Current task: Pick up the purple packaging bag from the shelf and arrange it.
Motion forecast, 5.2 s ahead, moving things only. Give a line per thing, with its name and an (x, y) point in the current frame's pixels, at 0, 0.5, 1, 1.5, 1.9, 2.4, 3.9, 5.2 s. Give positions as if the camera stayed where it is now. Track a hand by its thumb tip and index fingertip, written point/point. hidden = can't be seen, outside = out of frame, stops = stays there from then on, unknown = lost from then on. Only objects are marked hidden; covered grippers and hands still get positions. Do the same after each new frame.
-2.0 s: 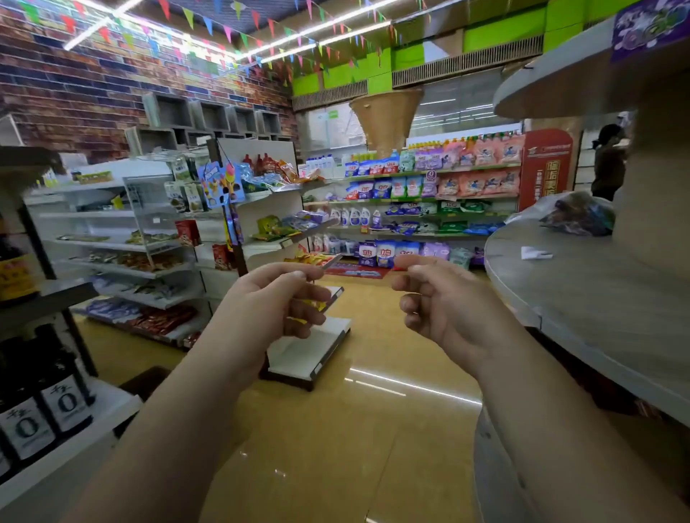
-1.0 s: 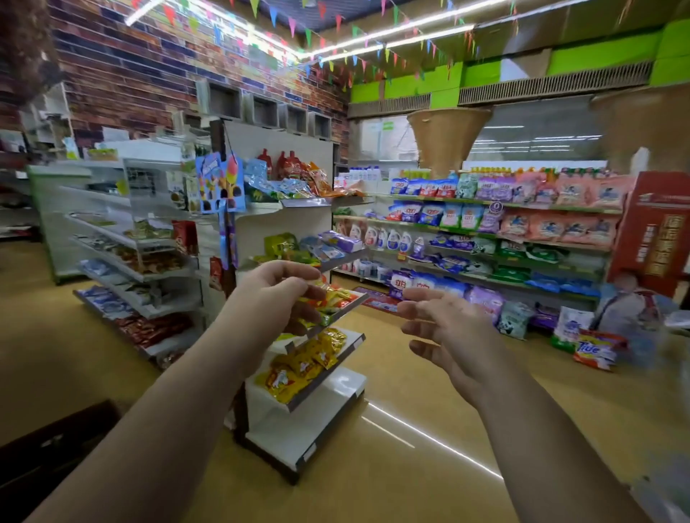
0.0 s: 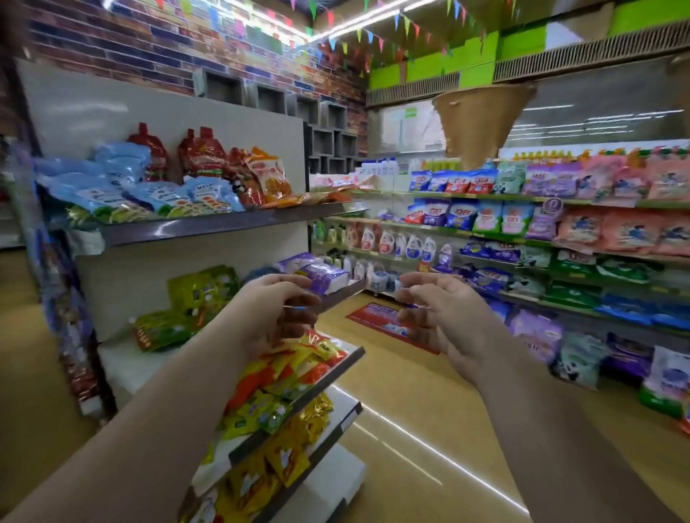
purple detergent spout pouch: (314, 272) (314, 272) (314, 272) (310, 280) (310, 281) (312, 281) (437, 250) (449, 238)
left hand: (297, 294)/(308, 285) (312, 253)/(319, 250) (315, 256)/(319, 254) (309, 276)/(310, 281) (315, 266)/(308, 278) (314, 269)/(307, 281) (440, 234)/(438, 240) (447, 227)/(450, 229)
right hand: (408, 289)/(401, 278) (371, 247)/(366, 242) (353, 242)/(348, 242) (324, 270)/(326, 271) (325, 271)/(327, 274) (327, 270)/(332, 264) (446, 243)/(444, 255) (454, 231)/(454, 236)

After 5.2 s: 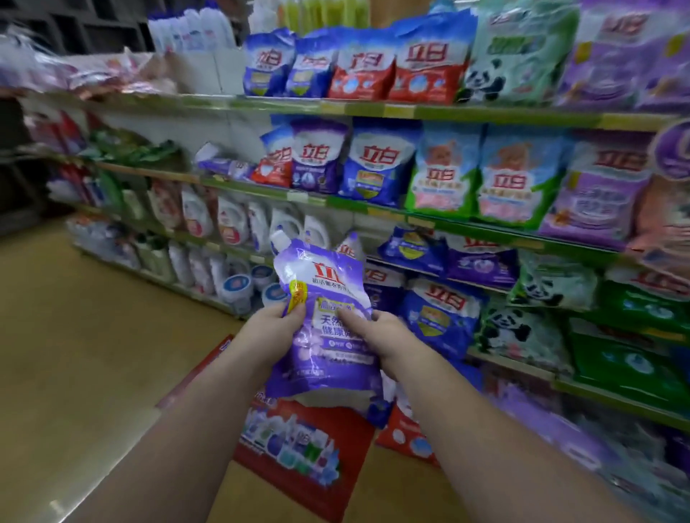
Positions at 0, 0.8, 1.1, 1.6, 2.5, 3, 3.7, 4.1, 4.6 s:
purple detergent spout pouch: (325, 324) (310, 255) (318, 254) (318, 256) (222, 194) (164, 171) (126, 165) (126, 158) (150, 153)
purple detergent spout pouch: (351, 251) (351, 251) (358, 262) (360, 265) (284, 215) (222, 193) (173, 190) (168, 174) (190, 148)
left hand: (303, 307)/(313, 318) (299, 238)/(302, 248) (311, 234)/(311, 243) (314, 237)/(315, 244) (201, 177)/(205, 185) (136, 151)/(145, 161) (104, 142)/(113, 150) (104, 139)/(111, 145) (134, 136)/(139, 142)
right hand: (335, 313)/(342, 322) (326, 236)/(334, 240) (350, 238)/(365, 239) (359, 242)/(363, 247) (263, 167)/(260, 172) (179, 143)/(174, 142) (128, 131)/(123, 133) (145, 120)/(138, 125) (178, 117)/(172, 118)

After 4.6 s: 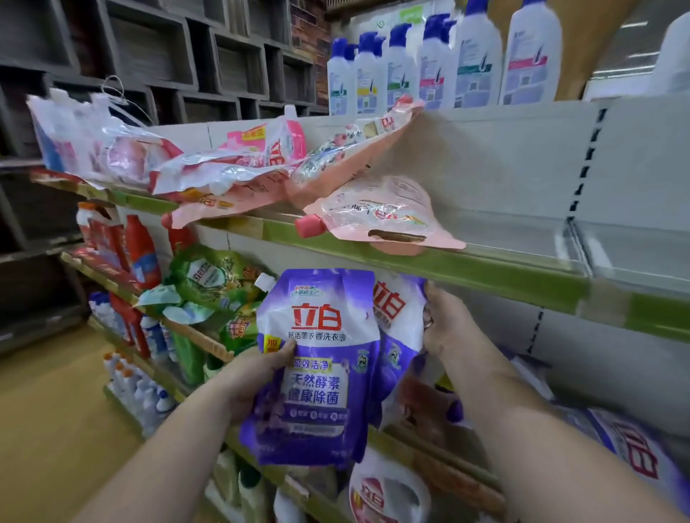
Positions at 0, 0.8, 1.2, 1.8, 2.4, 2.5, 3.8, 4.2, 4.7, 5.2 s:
purple detergent spout pouch: (314, 364) (339, 330) (344, 332) (301, 312) (312, 312) (305, 309) stops
purple detergent spout pouch: (397, 334) (394, 335) (411, 338) (397, 336) (390, 332) (390, 332) (384, 317) (386, 318) (378, 318) (380, 319)
left hand: (296, 344)/(304, 355) (323, 307)/(329, 318) (328, 310)/(331, 323) (287, 293)/(285, 310) (318, 309)/(306, 285) (340, 312)/(328, 283) (362, 326)/(369, 316) (367, 334)/(367, 303) (351, 322)/(352, 320) (341, 316)/(344, 315)
right hand: (420, 285)/(417, 292) (401, 292)/(422, 309) (398, 352)/(409, 349) (401, 349)/(412, 349) (397, 343)/(406, 343) (397, 343)/(405, 342) (386, 346)/(391, 343) (392, 355)/(388, 342) (403, 330)/(399, 334) (409, 335)/(413, 339)

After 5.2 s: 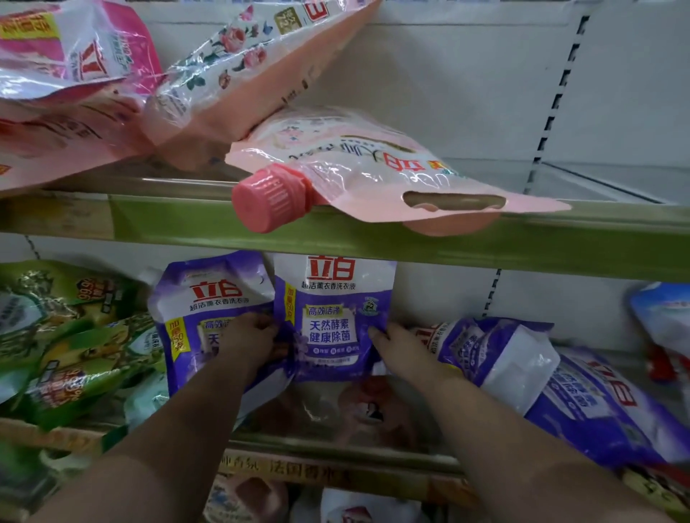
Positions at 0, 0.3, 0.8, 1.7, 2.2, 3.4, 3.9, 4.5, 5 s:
purple detergent spout pouch: (218, 324) (218, 324) (221, 334) (228, 340) (246, 337) (331, 342) (328, 344) (332, 342) (340, 338)
purple detergent spout pouch: (333, 317) (332, 315) (327, 309) (336, 303) (336, 303) hidden hidden hidden hidden
left hand: (272, 324)/(278, 322) (267, 325)/(271, 315) (181, 317)/(167, 323) (208, 330)/(210, 325) (213, 329)/(223, 321) (301, 332)/(303, 328) (296, 332)/(300, 334) (301, 329)/(267, 331) (315, 338)/(302, 337)
right hand: (369, 327)/(369, 329) (365, 318)/(374, 323) (296, 289)/(310, 278) (263, 347)/(279, 337) (254, 363)/(266, 338) (378, 356)/(369, 358) (382, 352)/(378, 352) (411, 347)/(429, 333) (427, 340)/(432, 334)

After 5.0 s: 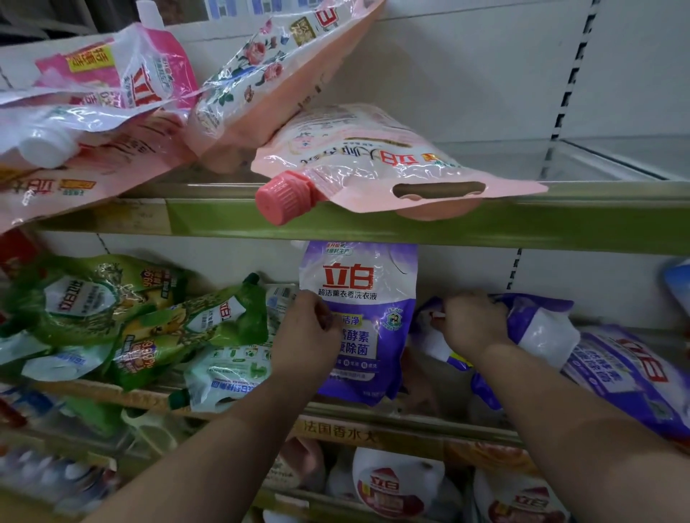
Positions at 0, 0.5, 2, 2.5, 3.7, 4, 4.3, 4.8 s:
purple detergent spout pouch: (498, 343) (501, 330) (486, 324) (452, 301) (453, 295) stops
purple detergent spout pouch: (625, 380) (625, 380) (625, 380) (625, 380) (586, 385) (574, 384) (574, 382) (569, 376)
left hand: (338, 316)/(325, 314) (457, 315)/(459, 337) (464, 302)/(428, 296) (473, 374)/(464, 348) (551, 364)/(521, 338) (547, 367)/(523, 345) (536, 362)/(523, 357) (531, 392)/(530, 364)
right hand: (446, 318)/(451, 313) (477, 273)/(486, 286) (494, 301)/(493, 298) (459, 293)/(458, 296) (584, 346)/(570, 337) (601, 355)/(589, 349) (592, 356)/(634, 341) (582, 347)/(589, 336)

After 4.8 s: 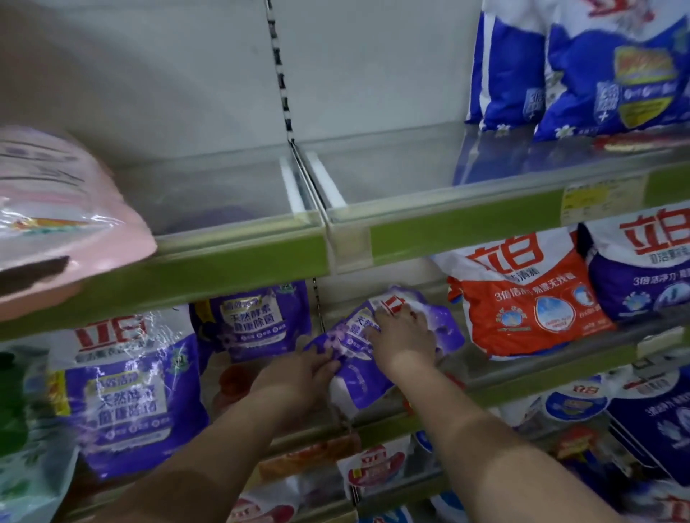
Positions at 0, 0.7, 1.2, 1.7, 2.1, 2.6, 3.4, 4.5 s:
purple detergent spout pouch: (379, 345) (348, 374) (337, 369) (310, 352) (264, 360) (260, 363) stops
left hand: (334, 383)/(337, 354) (335, 351)/(324, 364) (325, 354)/(311, 355) (279, 370)/(269, 355) (253, 393)/(235, 360) (234, 388)/(218, 363) (216, 366)/(216, 371) (153, 422)/(153, 434)
right hand: (368, 327)/(377, 313) (358, 346)/(352, 323) (369, 339)/(411, 330) (343, 335)/(344, 326) (293, 356)/(302, 330) (313, 337)/(314, 338) (307, 390)/(317, 363) (304, 400)/(314, 378)

